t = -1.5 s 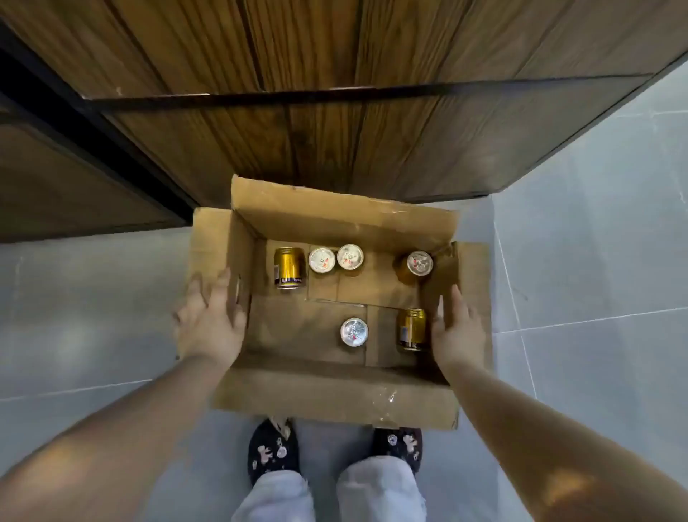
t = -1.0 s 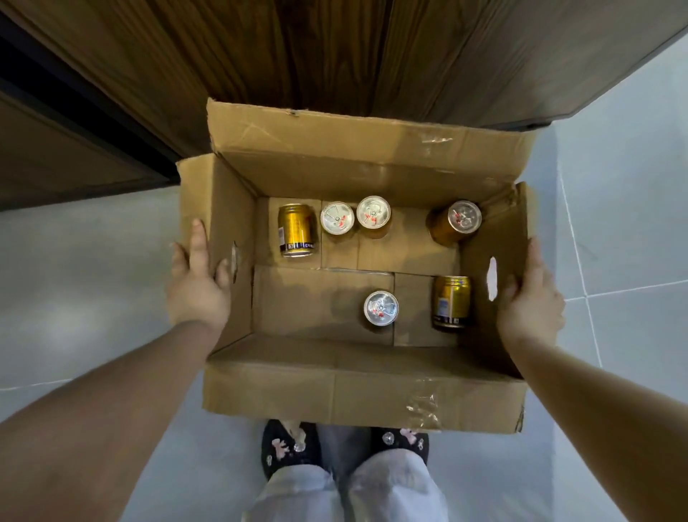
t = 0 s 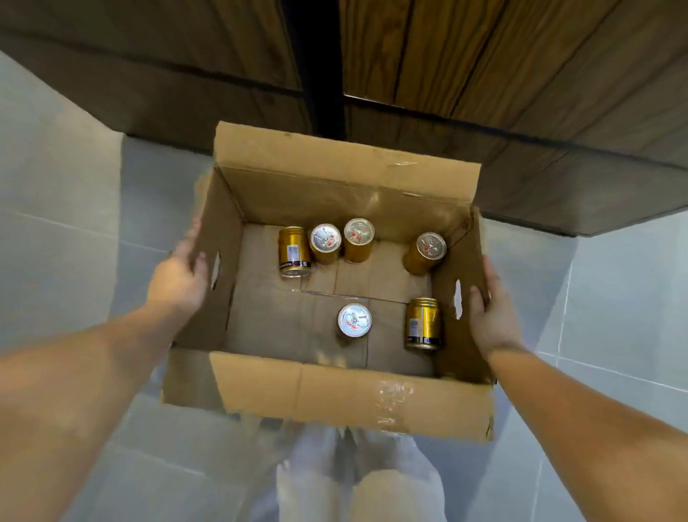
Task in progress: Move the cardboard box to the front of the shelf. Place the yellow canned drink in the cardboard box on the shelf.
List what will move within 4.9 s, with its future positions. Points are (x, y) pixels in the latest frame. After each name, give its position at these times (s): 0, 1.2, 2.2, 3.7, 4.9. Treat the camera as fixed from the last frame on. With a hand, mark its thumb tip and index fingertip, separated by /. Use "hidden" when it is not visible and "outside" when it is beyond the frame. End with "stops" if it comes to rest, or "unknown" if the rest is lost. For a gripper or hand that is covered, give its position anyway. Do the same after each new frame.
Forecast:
open cardboard box: (335, 288) outside outside outside outside
yellow drink can: (354, 322) (354, 322) (354, 322) (354, 322) outside
yellow drink can: (423, 324) (423, 324) (423, 324) (423, 324) outside
left hand: (201, 254)/(197, 222) outside outside outside outside
right hand: (474, 287)/(485, 256) outside outside outside outside

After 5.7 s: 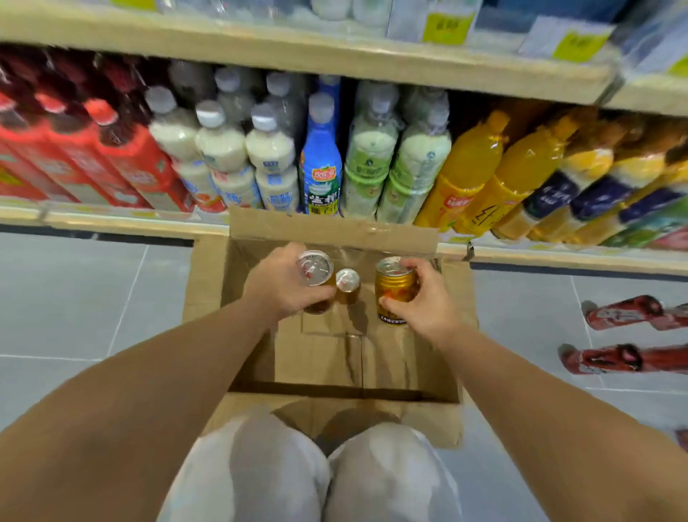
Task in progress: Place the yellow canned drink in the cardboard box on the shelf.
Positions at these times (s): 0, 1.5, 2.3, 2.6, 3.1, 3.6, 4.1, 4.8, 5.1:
yellow drink can: (290, 290) (290, 290) (290, 290) (290, 290) (290, 290) (290, 290) (290, 290) (292, 294) (272, 298)

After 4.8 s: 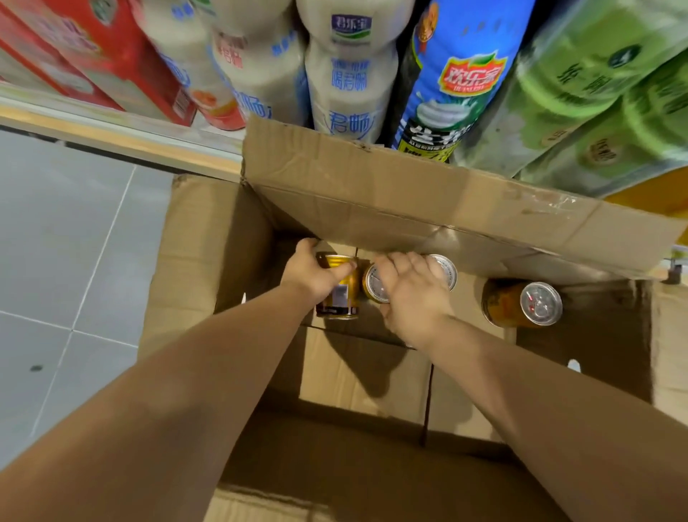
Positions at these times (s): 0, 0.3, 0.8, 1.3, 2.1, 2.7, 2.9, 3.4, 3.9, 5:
yellow drink can: (339, 286) (281, 369) hidden hidden hidden hidden hidden hidden hidden hidden
yellow drink can: (377, 282) (415, 343) hidden hidden hidden hidden hidden hidden hidden hidden
left hand: (353, 261)/(319, 241) (316, 316)/(286, 290) unknown
right hand: (381, 294)/(377, 244) (386, 357)/(423, 290) unknown

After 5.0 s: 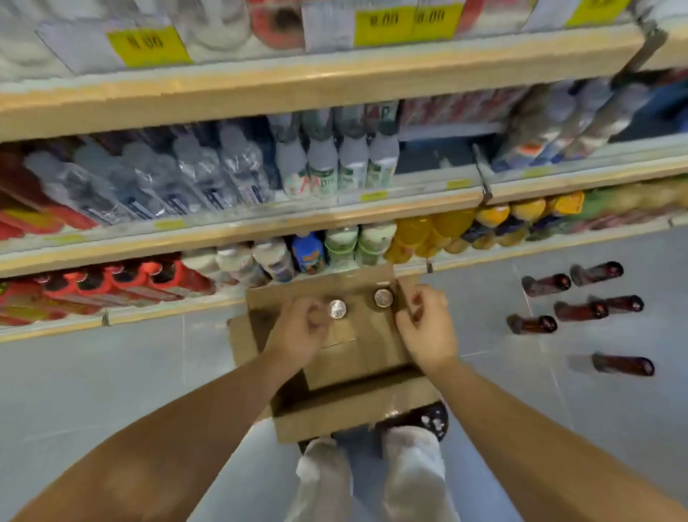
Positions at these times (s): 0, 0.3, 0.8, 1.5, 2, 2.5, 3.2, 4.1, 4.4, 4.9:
yellow drink can: (338, 310) (338, 310) (339, 309) (327, 335) (375, 279) hidden hidden hidden hidden hidden
yellow drink can: (383, 299) (383, 299) (383, 300) (376, 312) (488, 265) hidden hidden hidden hidden hidden
left hand: (321, 325)/(322, 307) (331, 336)/(321, 322) (351, 311)/(334, 301) (323, 308)/(318, 318) (366, 250)/(347, 252) unknown
right hand: (401, 309)/(401, 298) (392, 340)/(394, 326) (372, 313)/(388, 310) (371, 307)/(382, 312) (486, 260)/(507, 246) unknown

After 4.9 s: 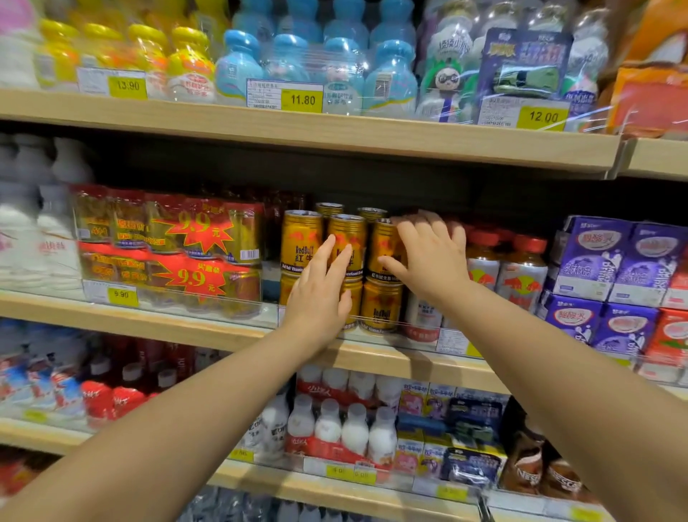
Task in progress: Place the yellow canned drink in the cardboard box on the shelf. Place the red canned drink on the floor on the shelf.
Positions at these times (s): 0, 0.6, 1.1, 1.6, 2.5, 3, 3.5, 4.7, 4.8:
left hand: (351, 288)/(347, 242) (348, 303)/(343, 260) (394, 429)/(398, 418) outside outside outside outside outside outside
right hand: (381, 253)/(396, 218) (376, 251)/(393, 216) (441, 433)/(449, 435) outside outside outside outside outside outside

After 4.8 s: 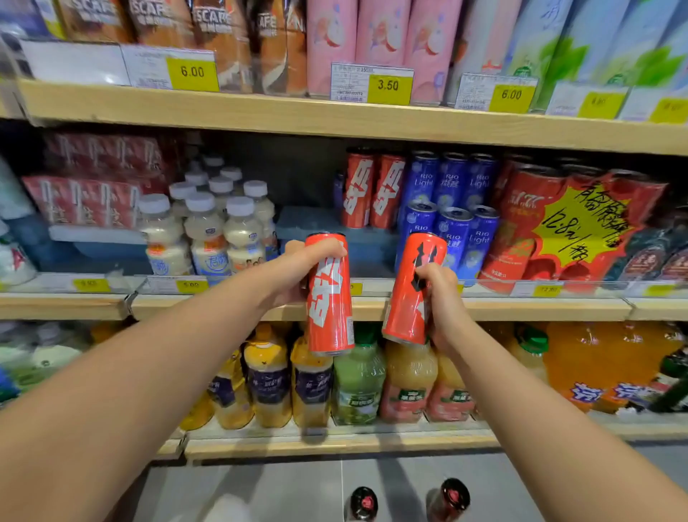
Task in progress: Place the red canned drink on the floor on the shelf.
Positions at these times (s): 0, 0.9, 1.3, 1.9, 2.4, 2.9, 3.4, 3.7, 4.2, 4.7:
slim red drink can: (329, 293) (318, 233) (305, 198) (310, 182) (313, 184) (315, 193) (316, 190) stops
slim red drink can: (414, 287) (383, 249) (371, 220) (359, 208) (361, 200) (349, 192) (350, 194) (349, 192) stops
left hand: (350, 255)/(326, 254) (336, 210)/(300, 189) (314, 197)/(289, 190) (315, 195)/(280, 167) (311, 209)/(277, 172) (304, 227)/(284, 191) (318, 238)/(305, 214) (316, 240)/(303, 217) (299, 254)/(308, 233) (398, 447)/(410, 427)
right hand: (413, 271)/(415, 268) (363, 240)/(393, 215) (345, 232)/(377, 197) (330, 210)/(363, 186) (328, 196)/(357, 178) (315, 201)/(351, 175) (321, 217)/(344, 204) (319, 214)/(330, 213) (362, 240)/(365, 236) (456, 449)/(464, 441)

